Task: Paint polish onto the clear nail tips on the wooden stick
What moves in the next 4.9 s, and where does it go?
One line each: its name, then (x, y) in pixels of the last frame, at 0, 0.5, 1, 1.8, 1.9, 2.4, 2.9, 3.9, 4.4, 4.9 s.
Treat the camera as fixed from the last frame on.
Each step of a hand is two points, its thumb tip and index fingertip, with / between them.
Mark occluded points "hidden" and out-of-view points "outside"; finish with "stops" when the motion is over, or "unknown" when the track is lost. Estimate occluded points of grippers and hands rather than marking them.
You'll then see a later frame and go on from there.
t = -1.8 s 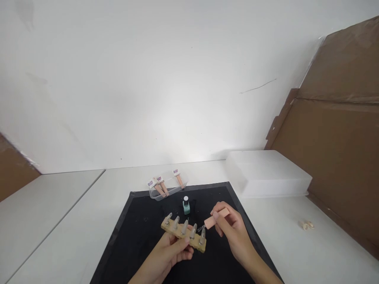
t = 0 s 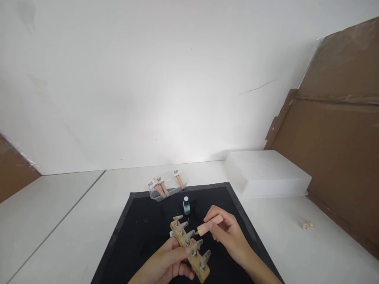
wooden stick with clear nail tips: (189, 248) (187, 251) (193, 252) (193, 253) (193, 253) (194, 252) (189, 251) (193, 267) (196, 268) (199, 269)
pink-handled nail polish brush: (208, 226) (212, 221) (210, 231) (212, 225) (213, 224) (209, 230) (212, 221) (213, 219) (212, 221) (214, 225)
left hand: (194, 247)/(196, 244) (192, 252)/(194, 247) (203, 261)/(202, 251) (201, 264)/(201, 251) (201, 264)/(201, 253) (202, 261)/(200, 251) (198, 254)/(198, 250) outside/(207, 278) unknown
right hand: (206, 221)/(206, 225) (210, 214)/(211, 221) (206, 219)/(210, 228) (206, 212)/(213, 225) (207, 211)/(214, 223) (202, 219)/(209, 230) (212, 211)/(210, 219) (213, 209)/(212, 217) (211, 209)/(211, 219) (211, 213)/(211, 223)

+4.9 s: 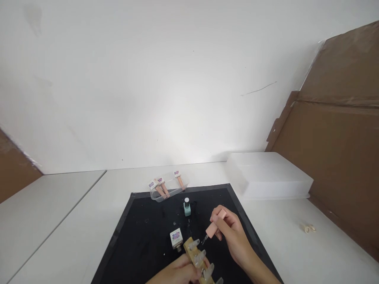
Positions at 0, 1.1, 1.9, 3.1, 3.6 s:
left hand: (203, 276)/(207, 266) (205, 260)/(208, 261) (200, 257)/(204, 256) (194, 254)/(198, 260) (198, 258)/(200, 259)
right hand: (212, 213)/(213, 223) (206, 217)/(212, 230) (213, 207)/(214, 220) (215, 213)/(213, 220) (208, 223)/(204, 225)

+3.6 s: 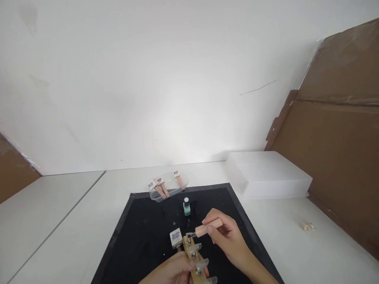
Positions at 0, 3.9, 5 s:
wooden stick with clear nail tips: (197, 268) (200, 275) (192, 254)
left hand: (196, 261)/(199, 262) (201, 280)/(206, 274) (192, 257)/(195, 250)
right hand: (206, 225)/(203, 227) (205, 210)/(211, 228) (210, 216)/(208, 224)

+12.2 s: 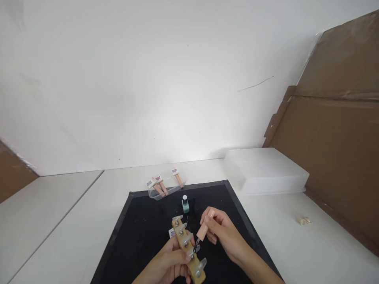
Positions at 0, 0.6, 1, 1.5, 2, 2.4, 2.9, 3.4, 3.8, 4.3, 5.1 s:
right hand: (204, 213)/(203, 225) (205, 209)/(206, 223) (203, 212)/(204, 225) (205, 210)/(206, 223) (206, 211)/(205, 224) (204, 217)/(202, 229) (207, 209)/(209, 222) (202, 219)/(201, 229) (207, 210)/(210, 222) (202, 215)/(200, 228) (206, 209)/(203, 223)

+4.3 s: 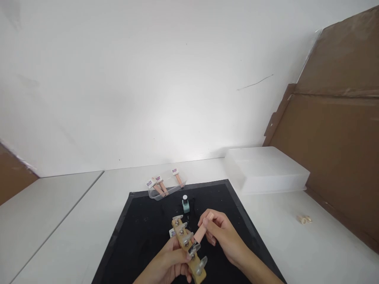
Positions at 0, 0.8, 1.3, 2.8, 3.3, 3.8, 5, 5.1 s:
pink-handled nail polish brush: (203, 229) (206, 224) (202, 229) (207, 233) (208, 235) (208, 235) (211, 231) (211, 230)
left hand: (193, 256)/(192, 245) (193, 257)/(192, 244) (193, 257)/(191, 245) (199, 255)/(194, 240) (200, 251)/(193, 240) stops
right hand: (202, 215)/(201, 228) (206, 209)/(204, 223) (203, 215)/(200, 229) (203, 224)/(209, 238) (203, 228)/(208, 240) (204, 228)/(209, 239) (206, 224)/(213, 237) (207, 222)/(213, 236)

